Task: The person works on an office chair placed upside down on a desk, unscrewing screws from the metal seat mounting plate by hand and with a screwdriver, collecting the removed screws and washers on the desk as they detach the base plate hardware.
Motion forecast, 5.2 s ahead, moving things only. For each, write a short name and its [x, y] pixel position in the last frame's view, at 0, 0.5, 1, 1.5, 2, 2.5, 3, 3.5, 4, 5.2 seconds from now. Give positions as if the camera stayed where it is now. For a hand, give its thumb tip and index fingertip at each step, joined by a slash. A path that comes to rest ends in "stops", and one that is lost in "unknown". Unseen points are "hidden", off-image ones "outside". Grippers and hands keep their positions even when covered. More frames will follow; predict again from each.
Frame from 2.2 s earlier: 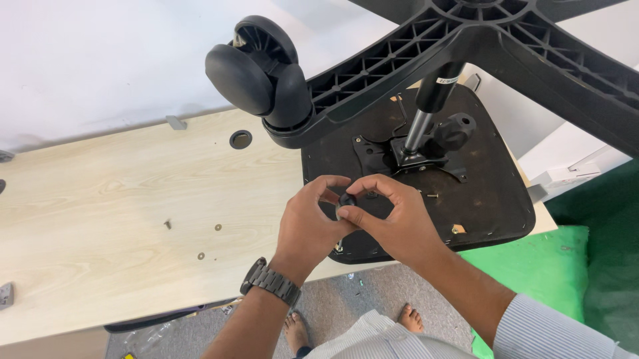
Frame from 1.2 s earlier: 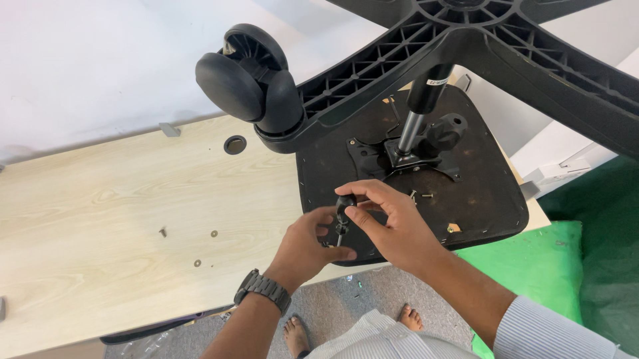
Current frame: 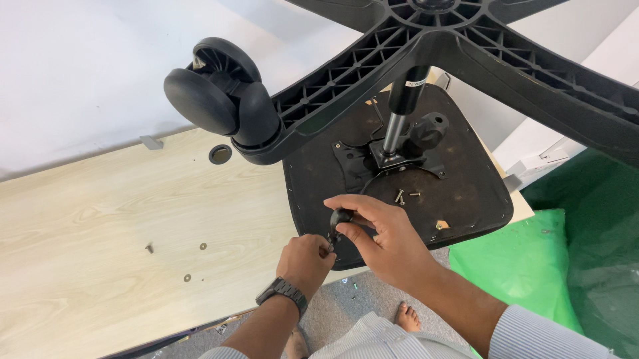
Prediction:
black stubby screwdriver: [338, 223] [399, 190] [428, 205] [434, 201] [448, 204] [474, 201] [476, 218] [515, 199] [559, 150] [453, 186]
black five-star chair base with casters: [434, 22] [434, 22] [434, 22] [434, 22] [434, 22] [434, 22] [434, 22] [418, 38] [416, 34] [433, 47]
silver screw: hidden [352, 234] [380, 217] [382, 222] [368, 207] stops
left hand: [331, 256]/[330, 253] [348, 232]/[346, 229] [373, 217]/[368, 219] [369, 223]/[354, 212] [374, 268]/[360, 235] [388, 252]/[372, 230] [428, 218]/[405, 187] [419, 211]/[399, 190] [421, 206]/[402, 188] [403, 230]/[398, 221]
right hand: [340, 230]/[330, 205] [398, 197]/[395, 176] [427, 213]/[424, 192] [436, 210]/[429, 183] [450, 208]/[450, 180] [479, 206]/[483, 181] [480, 222]/[485, 182] [503, 205]/[554, 138] [545, 152]/[604, 78] [458, 191]/[448, 169]

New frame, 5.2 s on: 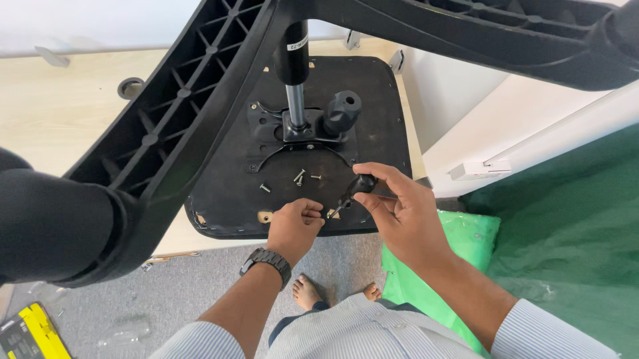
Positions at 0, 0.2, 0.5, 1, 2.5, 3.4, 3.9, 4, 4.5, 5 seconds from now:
black stubby screwdriver: [355, 189] [354, 188] [352, 190] [352, 192] [348, 206] [348, 184] [359, 197] [364, 198] [348, 198] [345, 197]
silver screw: [332, 212] [332, 212] [330, 214] [330, 219] [336, 222] [346, 226] hidden hidden hidden hidden
left hand: [320, 221]/[320, 209] [321, 220]/[322, 208] [326, 223]/[327, 211] [332, 229]/[326, 218] [344, 223]/[334, 189] [360, 200]/[338, 187] [356, 213]/[343, 188] [353, 216]/[327, 164] [357, 223]/[334, 160] [364, 221]/[339, 169]
right hand: [360, 196]/[356, 169] [358, 196]/[355, 167] [358, 195]/[353, 168] [357, 200]/[349, 173] [357, 210]/[341, 191] [350, 195]/[348, 176] [366, 210]/[353, 195] [365, 215]/[352, 194] [361, 205]/[338, 182] [356, 205]/[338, 183]

